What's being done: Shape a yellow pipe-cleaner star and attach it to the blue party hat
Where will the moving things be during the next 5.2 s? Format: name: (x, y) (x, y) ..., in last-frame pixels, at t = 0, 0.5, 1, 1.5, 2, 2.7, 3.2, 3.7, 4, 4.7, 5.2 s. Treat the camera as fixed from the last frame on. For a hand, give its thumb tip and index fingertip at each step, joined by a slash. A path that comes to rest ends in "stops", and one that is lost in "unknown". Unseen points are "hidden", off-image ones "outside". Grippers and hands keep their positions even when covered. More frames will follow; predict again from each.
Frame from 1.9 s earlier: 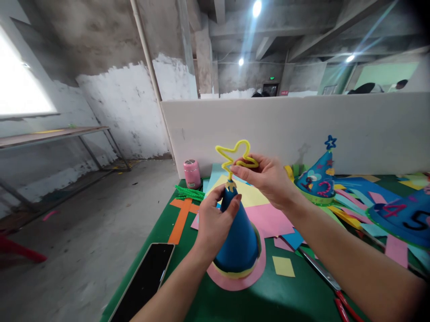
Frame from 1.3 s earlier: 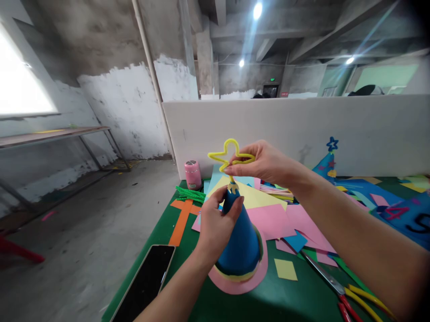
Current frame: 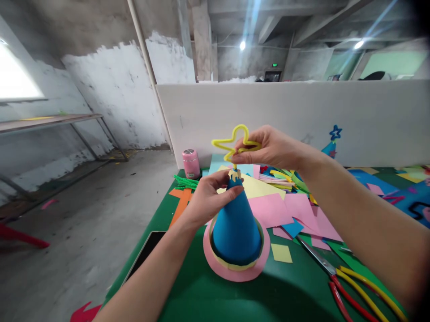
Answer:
yellow pipe-cleaner star: (236, 143) (235, 146) (234, 150) (233, 150) (234, 151) (235, 149) (234, 148) stops
left hand: (243, 188)/(244, 179) (241, 187)/(241, 179) (241, 187)/(241, 181) (241, 188)/(241, 180) (229, 176)/(227, 164) (235, 163)/(234, 165) (235, 163)/(234, 166) (222, 144)/(227, 149) (222, 145)/(225, 151) (224, 144)/(226, 150) (231, 171)/(230, 161)
right hand: (234, 160)/(233, 163) (233, 163)/(232, 164) (236, 162)/(233, 155) (233, 163)/(234, 164) (243, 163)/(238, 151) (238, 163)/(240, 164) (237, 161)/(239, 161) (240, 133)/(241, 145) (236, 135)/(241, 149) (245, 140)/(248, 150) (244, 161)/(241, 160)

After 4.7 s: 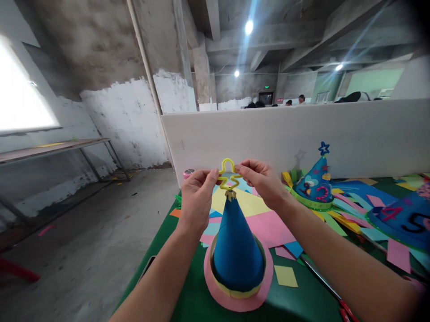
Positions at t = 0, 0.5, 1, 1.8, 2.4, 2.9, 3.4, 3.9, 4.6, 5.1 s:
blue party hat with pink brim: (236, 252) (236, 252) (236, 252) (236, 252) (242, 254) (246, 257) (247, 249) (244, 248) (241, 243) (241, 243)
left hand: (218, 171)/(220, 175) (226, 193)/(225, 184) (228, 187)/(228, 186) (224, 191)/(222, 184) (248, 245)/(218, 216) (247, 238)/(224, 214) (248, 231)/(227, 209) (234, 243)/(216, 221) (220, 259)/(213, 242) (223, 264)/(217, 246)
right hand: (235, 166)/(239, 174) (236, 184)/(234, 183) (233, 185)/(233, 187) (239, 187)/(236, 183) (291, 257)/(289, 248) (300, 268)/(300, 258) (302, 269)/(301, 256) (303, 270)/(299, 257) (323, 257)/(323, 279) (293, 229)/(291, 217)

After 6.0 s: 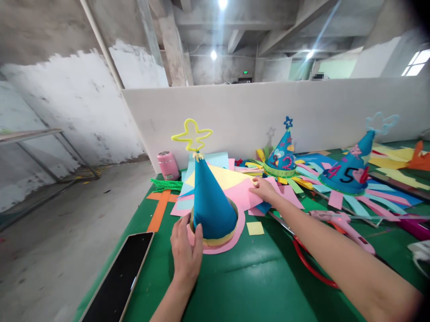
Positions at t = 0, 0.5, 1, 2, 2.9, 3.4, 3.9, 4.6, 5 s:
rectangular pink paper sheet: (252, 179) (256, 172) (278, 217) (255, 256) (239, 190) stops
small blue paper scrap: (263, 207) (263, 207) (263, 207) (263, 207) (263, 207) (257, 200) (262, 191) (265, 198) (265, 198)
pink paper offcut: (269, 190) (269, 190) (269, 190) (269, 190) (269, 190) (266, 185) (263, 179) (269, 181) (269, 181)
left hand: (199, 226)/(193, 214) (208, 232)/(203, 216) (238, 258)/(240, 240) (225, 251)/(234, 242) (236, 257)/(242, 247) (236, 259)/(243, 251) (236, 258)/(243, 249) (239, 257)/(245, 251) (284, 294)/(290, 288)

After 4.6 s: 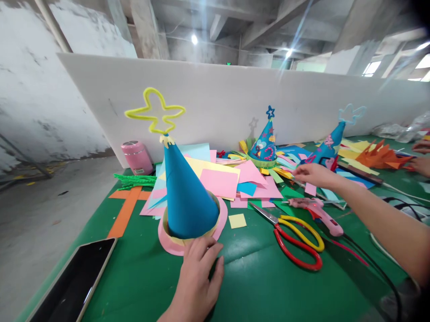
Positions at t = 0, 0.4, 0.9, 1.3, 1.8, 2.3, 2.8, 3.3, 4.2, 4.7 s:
green paper piece: (292, 193) (292, 193) (289, 193) (293, 190) (300, 174) (311, 177) (251, 251) (238, 245) stops
left hand: (219, 257)/(226, 250) (267, 291)/(272, 283) (387, 319)/(353, 264) (380, 315)/(351, 263) (389, 319)/(355, 268) (277, 266)/(275, 246) (236, 254)/(238, 277) (221, 250)/(227, 268) (222, 251)/(230, 262) (224, 251)/(230, 263)
right hand: (295, 177)/(293, 177) (300, 191)/(297, 191) (292, 190)/(289, 188) (299, 184)/(304, 185) (319, 162)/(317, 160) (326, 151)/(319, 152) (244, 207)/(234, 204) (322, 215)/(321, 206) (327, 218)/(328, 206) (314, 207)/(311, 194)

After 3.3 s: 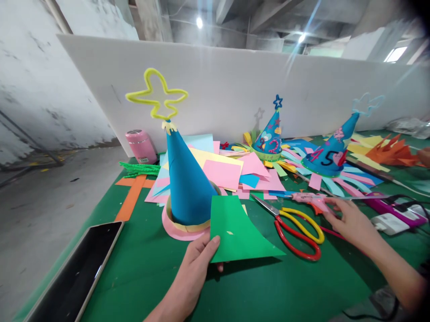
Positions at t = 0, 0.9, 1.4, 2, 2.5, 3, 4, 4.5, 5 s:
green paper piece: (238, 233) (238, 233) (238, 233) (237, 233) (237, 233) (234, 227) (234, 236) (229, 233) (227, 231)
left hand: (221, 236)/(226, 253) (222, 238)/(229, 248) (224, 238)/(229, 249) (223, 237)/(230, 248) (223, 236)/(230, 248) (217, 235)/(225, 249) (220, 240)/(227, 244) stops
right hand: (324, 209)/(323, 200) (329, 212)/(330, 200) (316, 201)/(314, 188) (297, 182)/(287, 179) (296, 181)/(287, 178) (291, 198)/(286, 188) (250, 187)/(250, 178) (253, 172)/(258, 179) (258, 169)/(259, 177)

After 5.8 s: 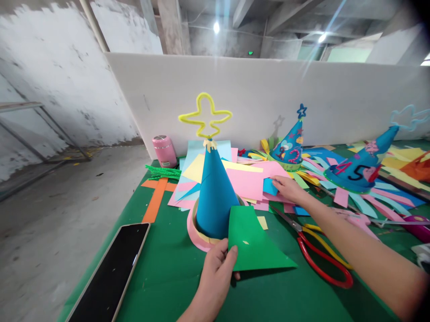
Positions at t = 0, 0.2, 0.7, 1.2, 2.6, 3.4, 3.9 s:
green paper piece: (253, 241) (248, 239) (256, 238) (246, 238) (241, 235) (242, 238) (237, 237)
pink paper offcut: (273, 170) (275, 171) (278, 177) stops
left hand: (241, 245)/(244, 258) (238, 242)/(236, 256) (241, 248)/(249, 252) (244, 252)/(248, 257) (249, 260)/(252, 281) (242, 250)/(254, 286) (243, 253)/(253, 291)
right hand: (274, 181)/(268, 181) (281, 183)/(277, 180) (345, 238)/(309, 231) (291, 244)/(287, 229) (253, 250)/(252, 255) (272, 240)/(271, 234) (255, 251)/(255, 253)

